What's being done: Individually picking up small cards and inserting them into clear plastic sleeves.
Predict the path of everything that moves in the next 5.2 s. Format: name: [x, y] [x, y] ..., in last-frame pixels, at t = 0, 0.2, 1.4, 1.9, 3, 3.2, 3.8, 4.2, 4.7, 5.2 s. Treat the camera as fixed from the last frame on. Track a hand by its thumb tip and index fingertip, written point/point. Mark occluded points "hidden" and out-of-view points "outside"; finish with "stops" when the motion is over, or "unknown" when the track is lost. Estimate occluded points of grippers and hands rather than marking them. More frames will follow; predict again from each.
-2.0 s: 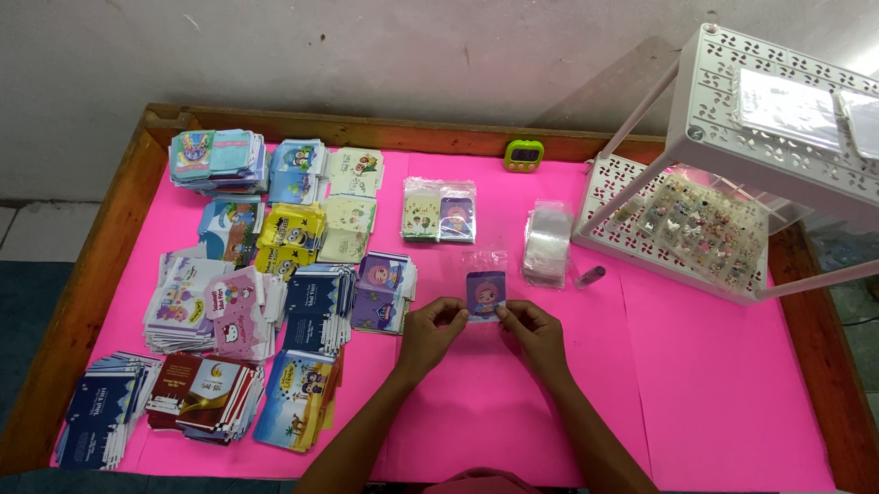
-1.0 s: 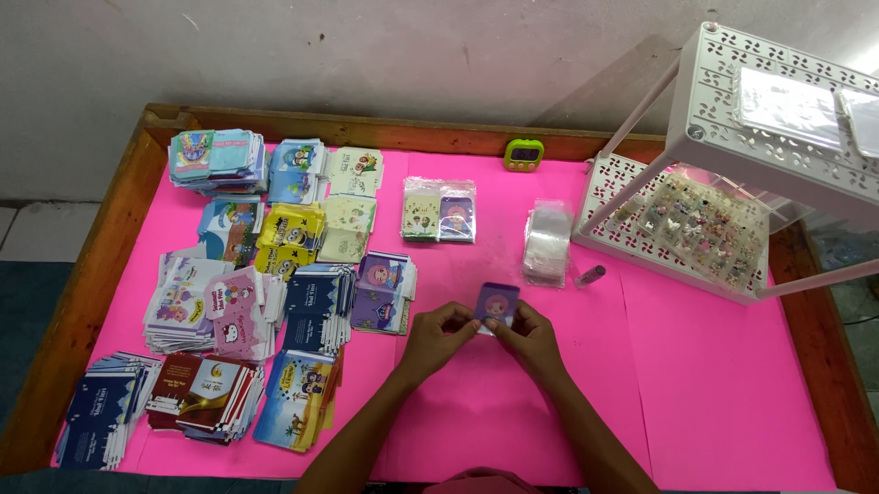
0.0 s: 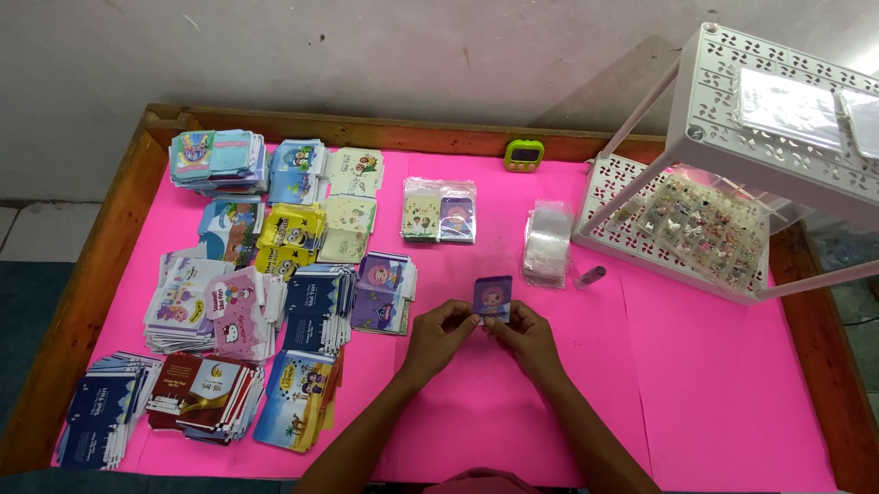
left hand: [476, 316]/[476, 313] [476, 316]/[475, 308] [458, 306]/[463, 303] [460, 305]/[462, 301] [470, 310]/[470, 304] [468, 309]/[469, 303] [466, 308]/[467, 303] [459, 309]/[462, 303] [471, 316]/[470, 310] [474, 319]/[472, 314]
right hand: [480, 322]/[487, 318] [481, 321]/[486, 319] [527, 297]/[528, 287] [506, 308]/[511, 291] [510, 306]/[519, 292] [511, 306]/[519, 291] [506, 304]/[514, 294] [507, 306]/[522, 286] [496, 312]/[499, 309] [501, 309]/[499, 298]

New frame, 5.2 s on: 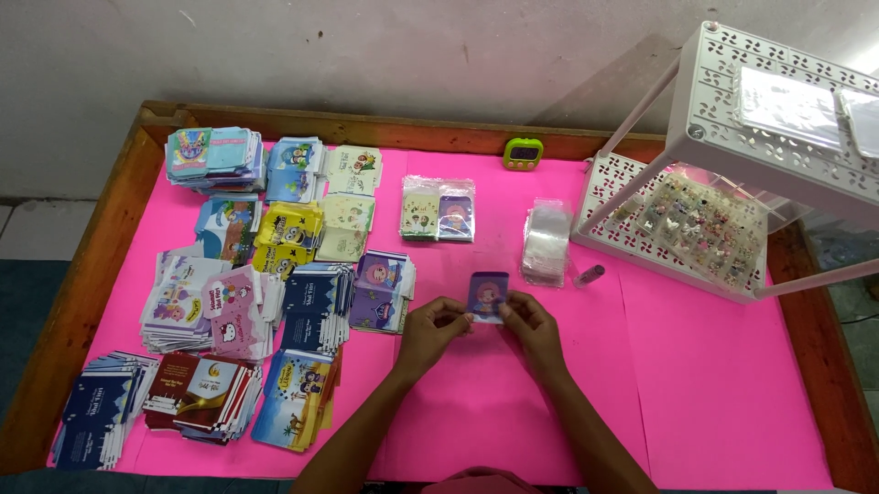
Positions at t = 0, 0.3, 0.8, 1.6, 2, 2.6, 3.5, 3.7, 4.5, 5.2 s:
purple cartoon card in clear sleeve: [488, 295] [507, 318] [500, 306] [471, 222] [458, 216] stops
left hand: [472, 318]/[471, 313] [487, 336]/[484, 334] [479, 325]/[478, 322] [480, 319]/[476, 307] [480, 320]/[479, 306] [481, 319]/[480, 305] [481, 319]/[484, 312] [479, 315]/[481, 309] [473, 315]/[476, 290] [478, 307]/[477, 283]
right hand: [500, 308]/[497, 297] [480, 324]/[487, 321] [507, 304]/[506, 297] [474, 243]/[486, 235] [465, 229]/[473, 225] [463, 231]/[477, 213] [454, 237]/[475, 211] [453, 236]/[477, 209] [476, 320]/[475, 296] [480, 315]/[479, 292]

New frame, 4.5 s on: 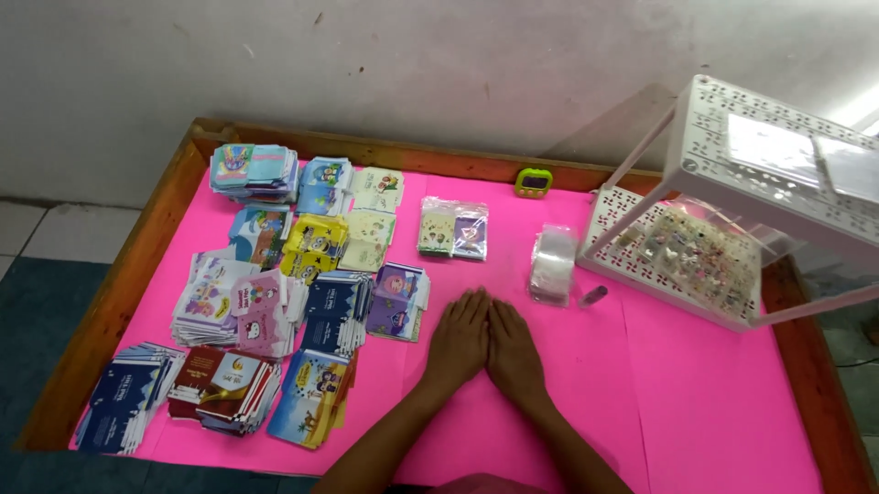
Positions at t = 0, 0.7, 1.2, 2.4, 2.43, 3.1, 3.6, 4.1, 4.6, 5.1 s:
purple card with white back and flaps: [397, 301] [397, 301] [397, 301] [397, 301] [397, 301] [397, 301] [400, 297] [401, 294] [402, 293] [446, 284]
left hand: [486, 322]/[489, 299] [491, 316]/[491, 293] [490, 318]/[489, 302] [431, 294]/[416, 291] [433, 293]/[415, 290] [417, 289]/[411, 294] [417, 286]/[413, 291] [418, 286]/[413, 291] [418, 286]/[413, 288] [424, 286]/[426, 284]

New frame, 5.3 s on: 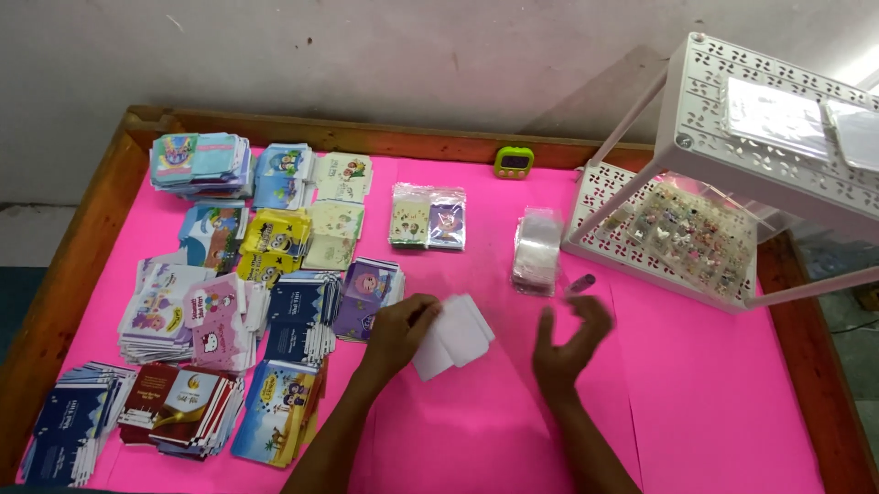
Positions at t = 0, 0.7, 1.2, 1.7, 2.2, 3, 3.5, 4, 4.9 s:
purple card with white back and flaps: [448, 335] [448, 334] [436, 320] stops
small purple glue stick: [581, 284] [551, 298] [495, 329] [487, 344] [483, 344] [464, 306] [488, 334] [493, 327] [476, 314]
left hand: [437, 305]/[439, 308] [467, 339]/[457, 313] [443, 336]/[466, 312] [449, 324]/[449, 310] [453, 327]/[448, 315] stops
right hand: [548, 303]/[570, 297] [537, 298]/[549, 286] [477, 331]/[482, 317] [472, 341]/[477, 333] [469, 343]/[474, 336] [450, 304]/[454, 297] [476, 335]/[482, 328] [476, 330]/[485, 323] [460, 315]/[466, 308]

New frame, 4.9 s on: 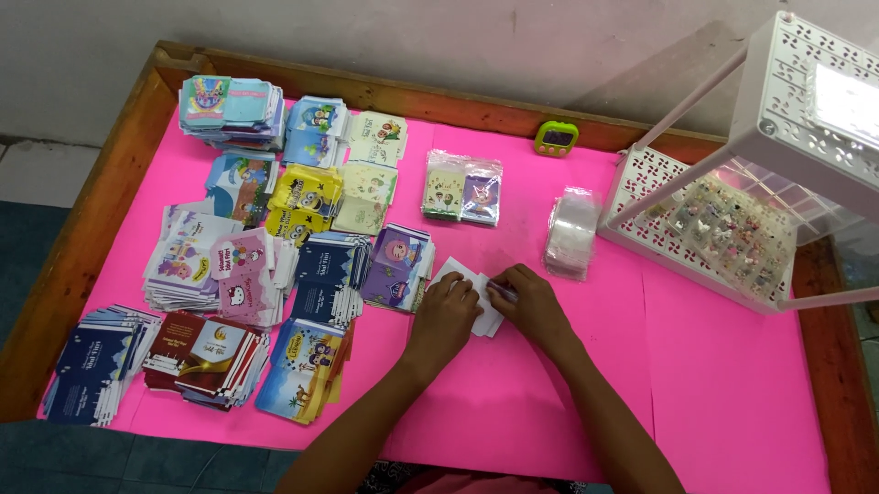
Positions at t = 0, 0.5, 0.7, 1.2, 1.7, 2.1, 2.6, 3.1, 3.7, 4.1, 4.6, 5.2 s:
small purple glue stick: [503, 292] [504, 294] [510, 321] [515, 314] [507, 293] [502, 290] [517, 303] [513, 321] [495, 289] [504, 293] [512, 304] [512, 307]
right hand: [489, 292]/[495, 286] [490, 293]/[496, 286] [498, 320]/[505, 314] [504, 311]/[510, 306] [493, 291]/[499, 286] [489, 292]/[495, 284] [502, 304]/[510, 298] [498, 323]/[506, 313] [484, 289]/[491, 285] [491, 296]/[498, 288] [502, 303]/[508, 297] [501, 309]/[508, 301]

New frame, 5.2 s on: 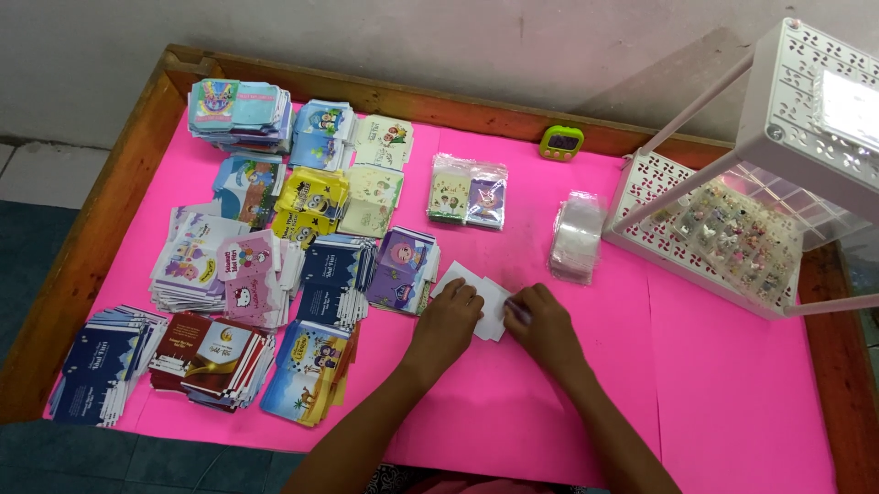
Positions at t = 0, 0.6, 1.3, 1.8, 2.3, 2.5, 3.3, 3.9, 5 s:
small purple glue stick: [518, 312] [496, 286] [499, 290] [508, 339] [513, 331] [504, 294] [507, 295] [523, 310] [498, 287]
right hand: [506, 314]/[513, 306] [482, 286]/[492, 280] [483, 291]/[491, 284] [493, 343]/[501, 333] [497, 336]/[505, 324] [489, 298]/[498, 289] [493, 295]/[501, 287] [511, 314]/[520, 306] [488, 292]/[495, 282]

